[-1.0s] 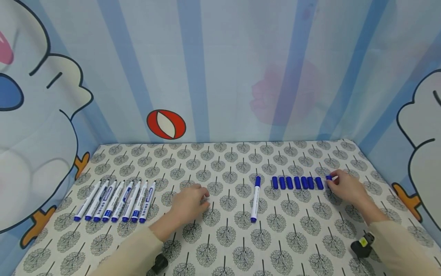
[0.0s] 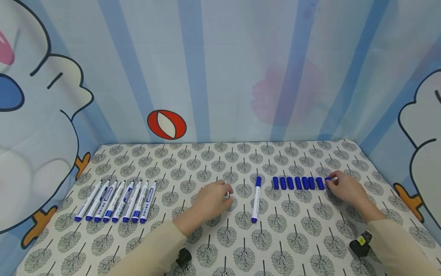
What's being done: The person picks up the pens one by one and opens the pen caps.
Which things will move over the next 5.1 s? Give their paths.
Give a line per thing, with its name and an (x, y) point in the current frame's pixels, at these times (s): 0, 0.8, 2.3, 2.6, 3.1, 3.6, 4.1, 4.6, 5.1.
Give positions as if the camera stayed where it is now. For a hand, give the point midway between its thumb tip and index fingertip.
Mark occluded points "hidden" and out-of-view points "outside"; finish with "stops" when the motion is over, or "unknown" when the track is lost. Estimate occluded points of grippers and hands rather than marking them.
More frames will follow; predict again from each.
white marker pen with blue end: (256, 202) (256, 202) (256, 201) (255, 199) (254, 198) (247, 196) (244, 195) (239, 192) (234, 190)
left hand: (231, 192) (245, 193) (255, 201) (254, 199) (252, 198) (245, 196) (242, 195) (235, 193) (228, 190)
right hand: (320, 177) (321, 177) (317, 167) (310, 167) (301, 171) (297, 171) (286, 171) (275, 173) (263, 177)

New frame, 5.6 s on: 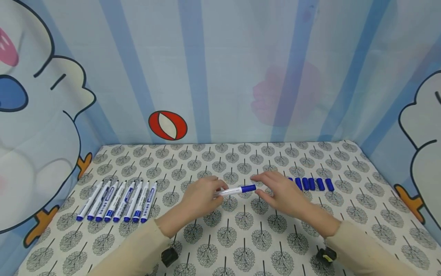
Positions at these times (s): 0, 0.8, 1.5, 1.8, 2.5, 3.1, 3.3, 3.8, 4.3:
white marker pen with blue end: (229, 192) (227, 192) (227, 193) (207, 189) (189, 191) (174, 189) (170, 191) (164, 197) (163, 200)
blue pen cap: (249, 188) (248, 192) (246, 192) (266, 185) (278, 180) (286, 177) (289, 177) (295, 175) (300, 173)
left hand: (224, 189) (223, 189) (222, 191) (206, 187) (188, 191) (177, 191) (173, 193) (169, 195) (167, 198)
right hand: (250, 182) (241, 188) (240, 189) (259, 183) (270, 176) (278, 175) (282, 175) (287, 174) (291, 172)

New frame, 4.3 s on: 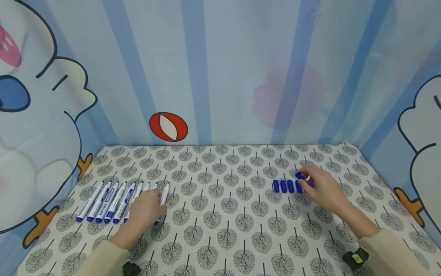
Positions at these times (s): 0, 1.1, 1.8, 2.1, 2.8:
white marker pen with blue end: (163, 201) (159, 201) (160, 200) (160, 200) (157, 211)
blue pen cap: (300, 176) (315, 172) (331, 174) (336, 177) (337, 182)
left hand: (167, 199) (164, 196) (165, 194) (167, 193) (172, 191)
right hand: (292, 174) (306, 170) (321, 172) (325, 174) (328, 180)

